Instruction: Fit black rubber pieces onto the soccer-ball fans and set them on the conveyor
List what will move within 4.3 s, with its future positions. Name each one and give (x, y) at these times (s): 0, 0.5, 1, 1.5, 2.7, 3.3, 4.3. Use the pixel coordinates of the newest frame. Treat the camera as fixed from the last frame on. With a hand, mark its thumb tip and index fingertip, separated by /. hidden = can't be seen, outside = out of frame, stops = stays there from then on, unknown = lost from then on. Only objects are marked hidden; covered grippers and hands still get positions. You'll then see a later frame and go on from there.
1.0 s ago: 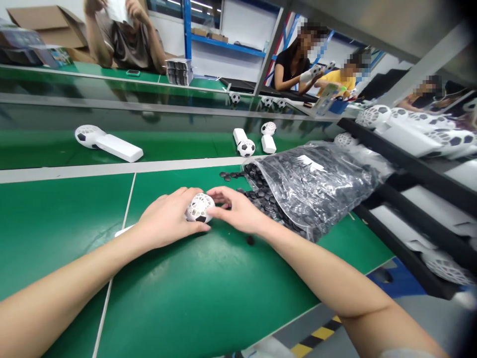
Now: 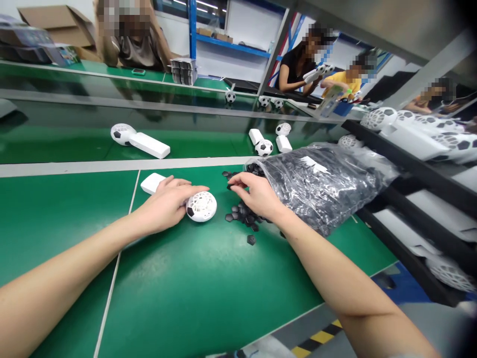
white soccer-ball fan: (186, 200) (185, 198) (187, 199) (190, 198) (198, 199) (198, 194) (203, 191)
black rubber pentagon: (230, 186) (223, 194) (216, 203) (208, 213) (192, 221) hidden hidden
left hand: (183, 205)/(207, 190) (215, 223)/(208, 191) (213, 219)/(207, 197) (209, 222)/(206, 189) (211, 234)/(213, 204) (210, 220)/(212, 199) (193, 218)/(202, 196)
right hand: (234, 187)/(227, 186) (210, 214)/(208, 208) (206, 217)/(204, 191) (226, 197)/(224, 195) (214, 221)/(208, 221) (206, 217)/(207, 192) (235, 225)/(228, 221)

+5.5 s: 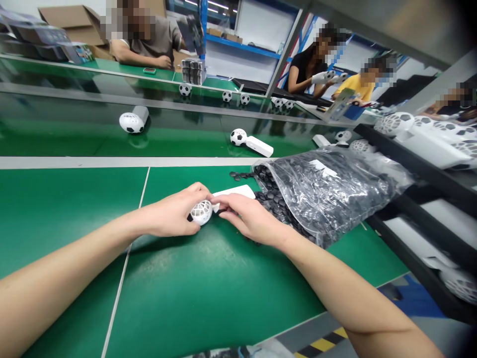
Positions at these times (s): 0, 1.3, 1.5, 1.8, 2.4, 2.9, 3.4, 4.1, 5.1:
white soccer-ball fan: (216, 204) (220, 204) (216, 198) (166, 146) (150, 123) stops
white soccer-ball fan: (134, 120) (134, 120) (134, 120) (134, 120) (184, 115) (192, 153) (209, 207) (214, 214) (213, 214)
left hand: (197, 224)/(216, 207) (209, 220)/(216, 202) (208, 219)/(216, 198) (158, 170)/(155, 149) (189, 132)/(186, 115) (192, 180)/(195, 164) (209, 219)/(198, 202) (225, 224)/(224, 202) (230, 228)/(227, 196)
right hand: (222, 215)/(213, 211) (209, 216)/(213, 217) (209, 213)/(215, 212) (248, 192)/(250, 188) (258, 195)/(253, 198) (262, 193)/(255, 194) (246, 191)/(241, 189) (229, 212)/(219, 216) (222, 222)/(221, 194)

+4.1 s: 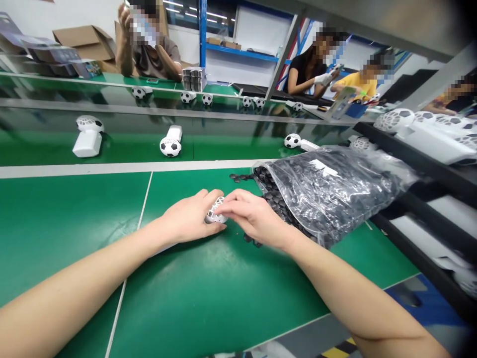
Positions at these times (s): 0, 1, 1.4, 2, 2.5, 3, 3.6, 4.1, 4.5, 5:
white soccer-ball fan: (209, 214) (208, 214) (205, 222) (198, 204) (198, 203) (198, 202) (200, 204) (200, 204) (200, 204) (196, 192)
black rubber pentagon: hidden (216, 221) (218, 226) (200, 216) (200, 215) (201, 215) hidden hidden hidden hidden
left hand: (224, 225)/(223, 204) (229, 229)/(226, 198) (217, 230)/(221, 197) (193, 210)/(221, 193) (220, 233)/(217, 195) (224, 223)/(219, 200) (227, 235)/(220, 199) (225, 229)/(219, 199) (224, 226)/(220, 202) (215, 220)/(211, 187)
right hand: (227, 212)/(217, 217) (221, 223)/(219, 196) (239, 197)/(240, 191) (241, 206)/(241, 210) (223, 213)/(220, 216) (216, 216)/(215, 192) (215, 227)/(216, 199) (214, 224)/(216, 199) (213, 222)/(214, 199) (251, 187)/(251, 188)

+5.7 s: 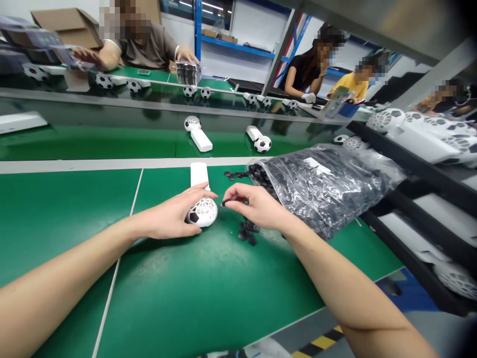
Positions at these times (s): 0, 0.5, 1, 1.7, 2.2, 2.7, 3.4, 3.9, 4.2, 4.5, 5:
white soccer-ball fan: (203, 197) (202, 195) (205, 196) (209, 199) (207, 205) (212, 206) (176, 140) (164, 134) stops
white soccer-ball fan: (16, 123) (16, 123) (16, 123) (16, 123) (16, 123) (16, 123) (16, 123) (98, 120) (98, 129) (138, 165) (198, 195)
black rubber pentagon: (224, 203) (211, 216) (211, 218) (185, 216) (180, 212) hidden hidden hidden hidden hidden hidden
left hand: (197, 228)/(216, 198) (217, 225)/(217, 205) (211, 222)/(217, 200) (190, 224)/(208, 200) (182, 221)/(207, 199) (210, 225)/(210, 207) (170, 156)/(165, 143) (111, 126)/(103, 117) (110, 145)/(98, 135) (143, 191)/(153, 168) (210, 206)/(199, 178)
right hand: (228, 203)/(223, 203) (213, 217)/(216, 215) (217, 206)/(224, 194) (246, 188)/(244, 190) (223, 201)/(218, 203) (205, 218)/(207, 217) (243, 218)/(237, 207) (249, 212)/(241, 214) (247, 203)/(244, 209) (241, 204)/(235, 206) (243, 199)/(238, 203)

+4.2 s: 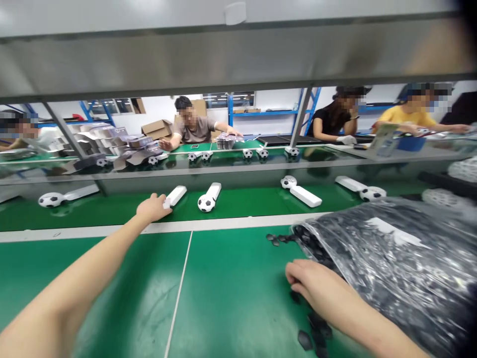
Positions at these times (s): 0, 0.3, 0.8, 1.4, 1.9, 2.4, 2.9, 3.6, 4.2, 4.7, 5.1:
white soccer-ball fan: (168, 202) (196, 240) (251, 289) (254, 306) (258, 306) (254, 300) (252, 301) (253, 303) (258, 304) (249, 286) (248, 288)
black rubber pentagon: hidden hidden hidden hidden hidden (260, 284) (258, 288) (257, 289) (255, 290) (240, 285) (240, 284)
left hand: (172, 210)/(165, 202) (194, 257)/(202, 232) (257, 284)/(242, 245) (267, 303)/(259, 256) (266, 302)/(256, 253) (265, 290)/(250, 248) (264, 290)/(250, 248) (269, 302)/(256, 255) (255, 297)/(255, 256) (232, 272)/(258, 257) (240, 288)/(259, 257)
right hand: (302, 283)/(299, 292) (294, 284)/(286, 285) (296, 276)/(289, 281) (263, 295)/(266, 297) (263, 293)/(264, 274) (267, 287)/(262, 289) (261, 295)/(265, 299) (260, 296)/(262, 298) (285, 261)/(286, 255) (298, 264)/(296, 268) (277, 277)/(274, 278)

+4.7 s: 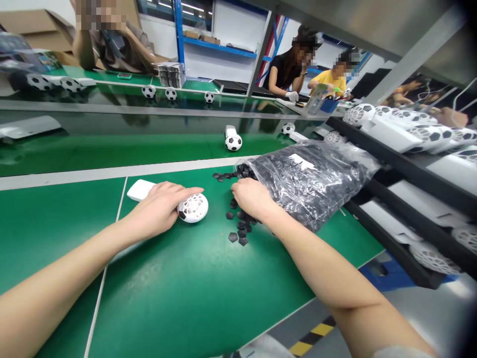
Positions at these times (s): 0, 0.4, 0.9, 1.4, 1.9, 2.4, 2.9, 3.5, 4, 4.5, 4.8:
white soccer-ball fan: (177, 202) (179, 202) (177, 201) (177, 200) (186, 195) (193, 200) (193, 200) (192, 198) (194, 197) (191, 196) (196, 204)
black rubber pentagon: hidden (211, 204) (196, 215) (192, 218) (181, 215) (181, 222) (181, 221) hidden hidden hidden hidden
black rubber pentagon: hidden hidden hidden hidden hidden (212, 202) (206, 206) (199, 219) (200, 219) (180, 219) (172, 223)
left hand: (174, 206)/(201, 190) (183, 217)/(202, 191) (206, 220)/(201, 194) (196, 224)/(200, 195) (188, 223)/(203, 198) (187, 229)/(210, 207) (187, 230)/(211, 207) (205, 228)/(208, 203) (202, 225)/(208, 197) (189, 228)/(196, 204) (180, 230)/(199, 207)
right hand: (236, 192)/(234, 196) (216, 202)/(213, 203) (200, 215)/(199, 200) (222, 190)/(222, 189) (235, 202)/(234, 206) (215, 206)/(208, 204) (213, 209)/(206, 210) (201, 220)/(204, 220) (207, 216)/(216, 208) (230, 215)/(228, 214) (213, 215)/(208, 213)

